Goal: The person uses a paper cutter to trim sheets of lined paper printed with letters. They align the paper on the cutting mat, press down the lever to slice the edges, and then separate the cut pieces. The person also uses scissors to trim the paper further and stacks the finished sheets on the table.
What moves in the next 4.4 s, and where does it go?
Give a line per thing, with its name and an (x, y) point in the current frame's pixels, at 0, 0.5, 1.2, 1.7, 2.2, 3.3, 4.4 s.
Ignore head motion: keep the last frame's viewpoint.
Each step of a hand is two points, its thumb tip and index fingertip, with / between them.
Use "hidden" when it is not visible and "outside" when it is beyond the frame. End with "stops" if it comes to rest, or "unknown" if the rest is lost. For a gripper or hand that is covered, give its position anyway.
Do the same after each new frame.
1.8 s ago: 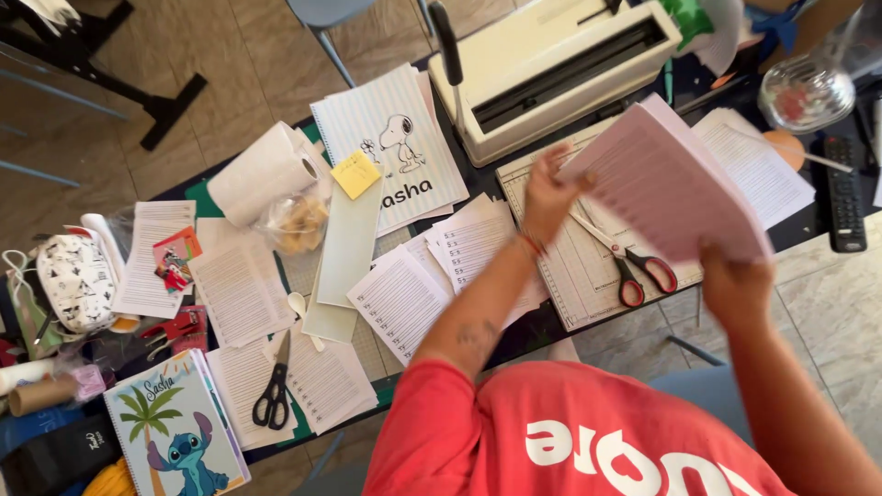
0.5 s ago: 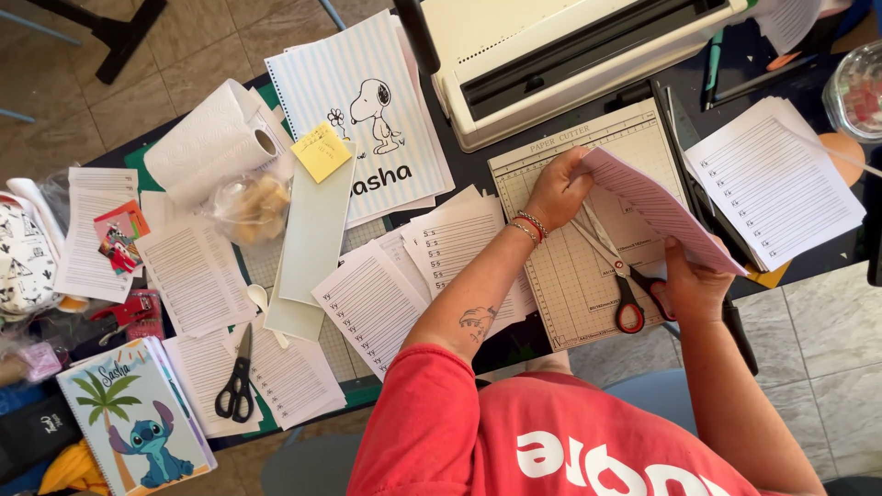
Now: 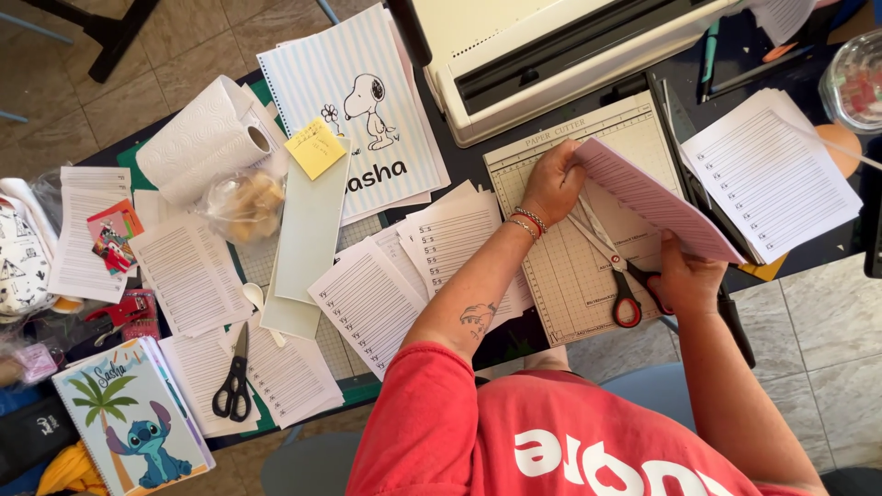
stack of lined sheets printed Uu: (657, 201) (652, 195) (646, 219) (610, 345) (577, 257) (630, 189) (631, 185)
left hand: (577, 167)/(588, 165) (578, 165)/(587, 160) (578, 238)/(585, 230) (538, 351)/(553, 333) (524, 268)/(516, 237) (593, 190)/(590, 191) (589, 202)/(569, 197)
right hand: (668, 232)/(673, 236) (675, 233)/(676, 222) (625, 306)/(639, 302) (691, 406)/(735, 365) (721, 341)/(758, 304) (753, 232)/(766, 196) (676, 175)/(680, 167)

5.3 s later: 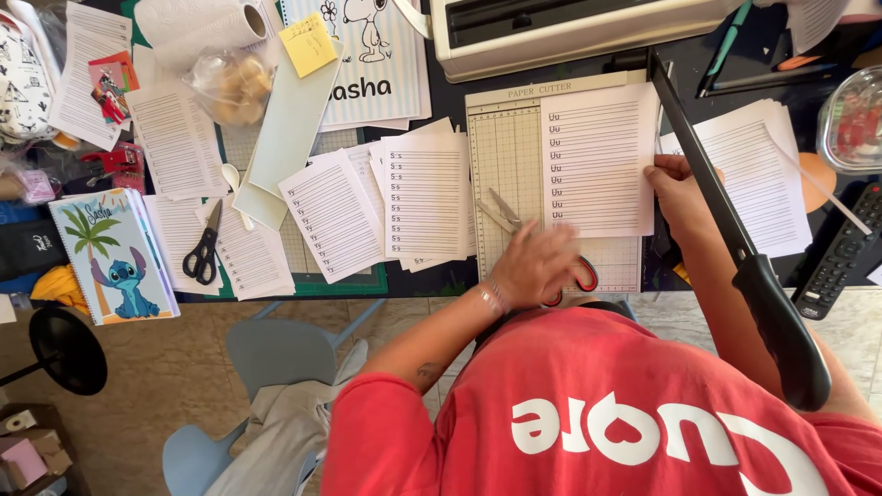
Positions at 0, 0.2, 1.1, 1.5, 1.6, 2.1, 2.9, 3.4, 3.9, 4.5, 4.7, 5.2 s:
paper cutter's black blade lever: (730, 227) (730, 227) (730, 227) (730, 227) (730, 227) (730, 227) (730, 227) (730, 227) (711, 235) (704, 235) (703, 235) (697, 231)
left hand: (577, 276)/(585, 248) (585, 238)/(585, 183) (575, 238)/(590, 205) (574, 238)/(590, 205) (573, 239)/(590, 205) (573, 240)/(590, 204) (574, 240)/(592, 204) (559, 219)/(585, 207) (569, 225)/(593, 203) stops
right hand: (646, 167)/(655, 160) (643, 169)/(652, 161) (647, 165)/(651, 159) (647, 165)/(651, 159) (648, 165)/(651, 159) (646, 165)/(653, 157) (628, 263)/(635, 236) (864, 296)/(847, 256) (739, 351)/(774, 323) (730, 353)/(748, 330) (730, 350)/(749, 326) (719, 347)/(742, 321)

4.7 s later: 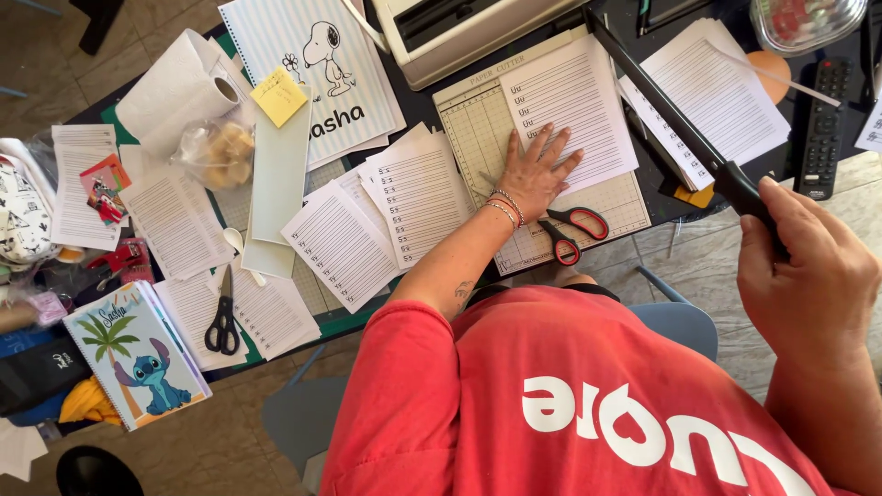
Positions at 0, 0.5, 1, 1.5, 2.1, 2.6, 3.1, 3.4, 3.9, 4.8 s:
paper cutter's black blade lever: (692, 138) (684, 137) (677, 137) (665, 142) (654, 159) (649, 170) (648, 174) (653, 167) (646, 169) (641, 174)
left hand: (567, 184)/(581, 151) (568, 183)/(580, 151) (573, 179)/(584, 137) (573, 173)/(596, 135) stops
right hand: (758, 215)/(767, 183) (747, 218)/(758, 184) (737, 222)/(741, 191) (709, 243)/(718, 206) (684, 252)/(696, 224) (673, 252)/(683, 228) (670, 255)/(680, 228) (676, 260)/(688, 224) (662, 249)/(677, 215) (655, 242)/(666, 212)

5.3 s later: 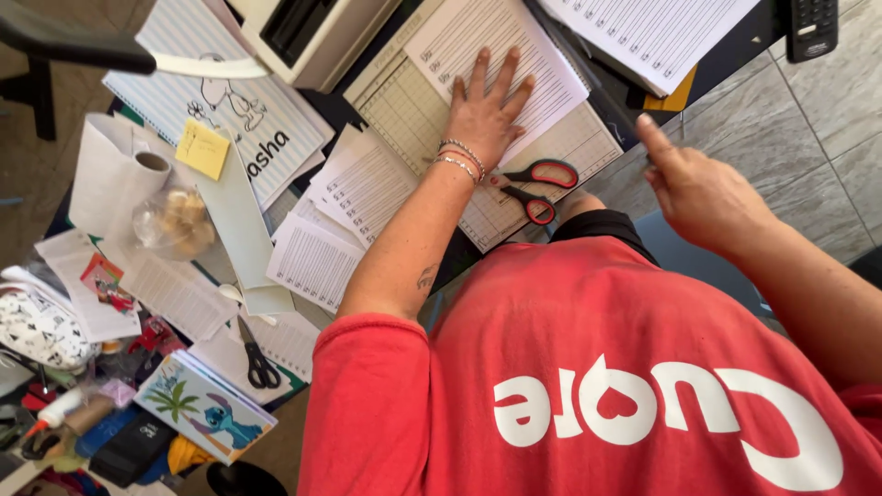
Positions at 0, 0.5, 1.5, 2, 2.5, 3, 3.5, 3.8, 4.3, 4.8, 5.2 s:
stack of lined sheets printed Uu: (498, 69) (495, 73) (499, 78) (501, 60) (499, 58) (495, 56) (490, 55) (501, 52) (505, 76) (366, 222) (355, 244)
paper cutter's black blade lever: (599, 85) (590, 87) (591, 89) (602, 71) (644, 63) (617, 17) (617, 17) (617, 17) hidden hidden hidden
left hand: (523, 132)/(531, 78) (524, 132)/(532, 78) (524, 130)/(535, 78) (521, 131)/(531, 77) (524, 125)/(530, 79) (521, 126)/(532, 79) (523, 122)/(527, 64) (522, 114)/(523, 60) (393, 242)/(375, 225) (357, 262)/(353, 239) (354, 265)/(346, 254)
right hand: (647, 177)/(643, 118) (630, 182)/(628, 128) (628, 175)/(622, 124) (656, 174)/(648, 115) (740, 137)/(707, 57) (590, 81)/(594, 50) (552, 59)/(552, 16) (551, 51)/(547, 30) (554, 96)/(561, 70) (410, 223)/(409, 204) (401, 251)/(401, 233)

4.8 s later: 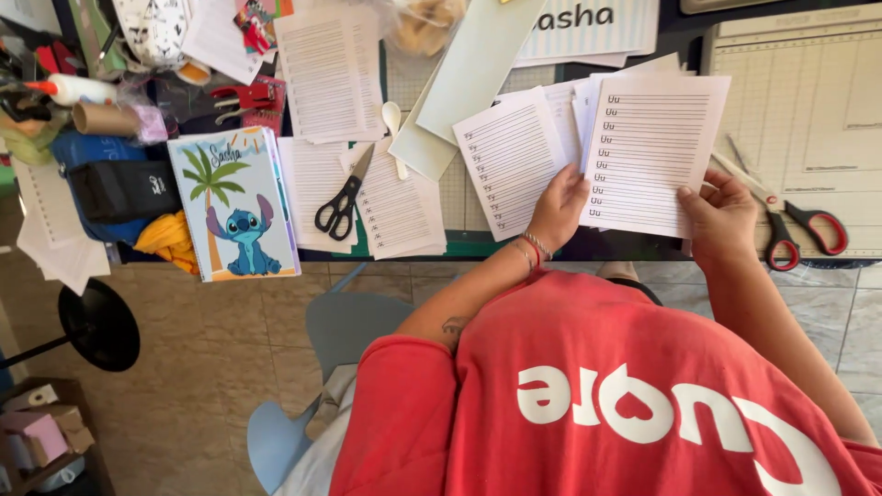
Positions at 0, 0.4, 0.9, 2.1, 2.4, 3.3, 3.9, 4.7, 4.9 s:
stack of lined sheets printed Uu: (653, 154) (643, 164) (613, 165) (583, 184) (589, 200) (636, 143) (622, 131) stops
stack of lined sheets printed Yy: (513, 163) (513, 163) (513, 163) (513, 163) (513, 163) (513, 163) (508, 165) (656, 155) (789, 112)
stack of lined sheets printed Ss: (586, 103) (586, 103) (586, 103) (586, 103) (586, 103) (586, 103) (758, 106) outside outside
left hand: (589, 185)/(576, 164) (593, 186)/(579, 171) (553, 183)/(555, 169) (532, 192)/(531, 182) (547, 200)/(545, 189) (597, 159)/(571, 128) (481, 182)/(472, 175) (641, 177)/(630, 154) (743, 145)/(748, 122)
right hand: (681, 187)/(692, 170) (666, 204)/(684, 188) (675, 208)/(691, 202) (650, 222)/(662, 207) (641, 225)/(646, 204) (700, 182)/(710, 147) (803, 154)/(806, 149) (703, 190)/(741, 154) (830, 160)/(861, 143)

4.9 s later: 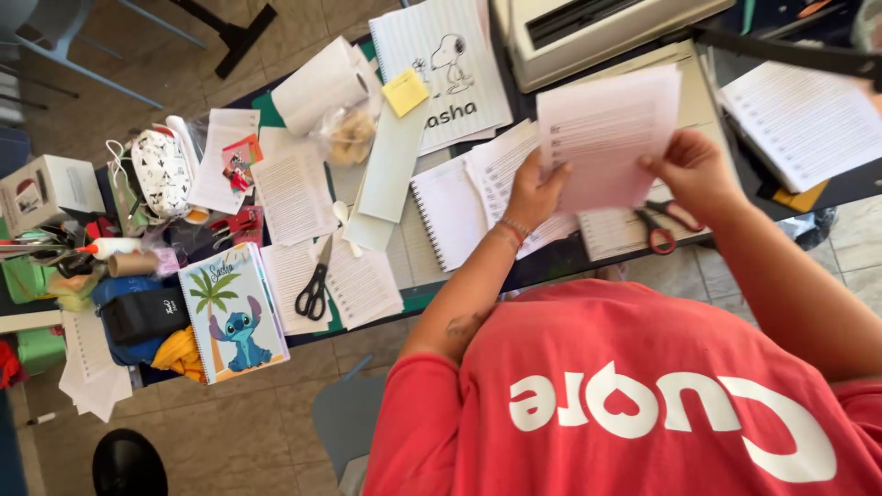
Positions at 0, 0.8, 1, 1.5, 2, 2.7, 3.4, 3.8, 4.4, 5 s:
stack of lined sheets printed Yy: (606, 138) (795, 64) (816, 58) (786, 72) (773, 73) (701, 83) (662, 66) (654, 66) (650, 82) (792, 151)
left hand: (572, 166)/(569, 150) (642, 138)/(641, 127) (649, 142)/(646, 130) (652, 148)/(654, 141) (662, 141)/(646, 134) (602, 122)/(596, 116) (599, 126)/(596, 118) (604, 124)/(597, 117) (601, 131)/(590, 115) (580, 156)/(562, 125)
right hand: (640, 161)/(654, 145) (705, 117)/(716, 111) (709, 120)/(723, 109) (705, 126)/(719, 111) (701, 120)/(709, 107) (703, 120)/(704, 100) (682, 106)/(688, 97) (677, 105)/(681, 98) (682, 112)/(689, 103) (705, 136)/(705, 107)

